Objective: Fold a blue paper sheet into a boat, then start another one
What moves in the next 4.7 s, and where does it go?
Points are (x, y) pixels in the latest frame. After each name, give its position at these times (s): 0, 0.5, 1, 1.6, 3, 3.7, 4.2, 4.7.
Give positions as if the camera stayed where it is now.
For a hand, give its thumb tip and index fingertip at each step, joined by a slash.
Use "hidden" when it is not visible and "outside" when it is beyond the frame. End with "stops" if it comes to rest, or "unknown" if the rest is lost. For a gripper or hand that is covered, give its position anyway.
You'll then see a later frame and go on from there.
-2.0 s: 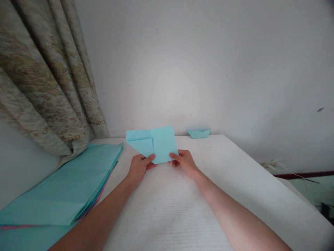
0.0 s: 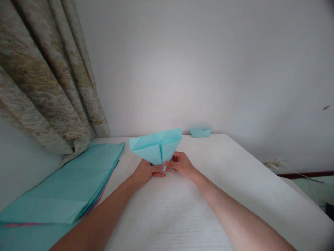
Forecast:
left hand: (166, 167)/(166, 158) (165, 162)/(165, 164) (166, 163)/(166, 166) (164, 161)/(166, 167) (164, 160)/(159, 173) (166, 162)/(165, 171) stops
right hand: (164, 163)/(168, 164) (166, 158)/(172, 165) (168, 156)/(171, 165) (169, 154)/(173, 165) (161, 170)/(165, 175) (165, 161)/(172, 166) (179, 146)/(185, 154) (164, 159)/(172, 166)

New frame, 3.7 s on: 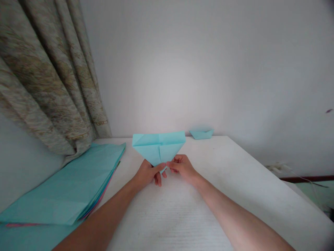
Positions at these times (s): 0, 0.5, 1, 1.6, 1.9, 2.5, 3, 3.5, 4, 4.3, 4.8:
left hand: (167, 164)/(166, 173) (167, 167)/(165, 173) (167, 165)/(165, 174) (165, 165)/(165, 172) (163, 160)/(165, 160) (164, 157)/(165, 159) (165, 158)/(166, 158) (164, 159)/(159, 170) (164, 160)/(159, 167) (166, 163)/(159, 166) (163, 160)/(155, 166)
right hand: (167, 163)/(173, 168) (180, 148)/(186, 156) (165, 161)/(174, 168) (187, 143)/(187, 150) (168, 156)/(174, 164) (157, 173)/(162, 176) (159, 170)/(168, 175) (161, 169)/(165, 173) (166, 161)/(173, 166) (174, 153)/(182, 158) (185, 146)/(186, 150)

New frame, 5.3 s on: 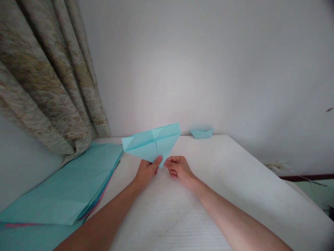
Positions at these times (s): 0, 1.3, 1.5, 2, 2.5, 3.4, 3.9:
light blue folded paper sheet: (156, 144) (156, 144) (156, 144) (159, 149) (160, 149) (165, 151) (166, 155)
left hand: (162, 156)/(155, 170) (161, 156)/(155, 171) (163, 158)/(156, 170) (165, 162)/(158, 168) (165, 162)/(161, 168) (166, 163)/(166, 163) (159, 169)/(155, 152)
right hand: (164, 162)/(167, 166) (162, 163)/(167, 167) (163, 162)/(170, 167) (176, 151)/(181, 155) (179, 148)/(180, 152) (184, 145)/(184, 145) (159, 170)/(157, 157)

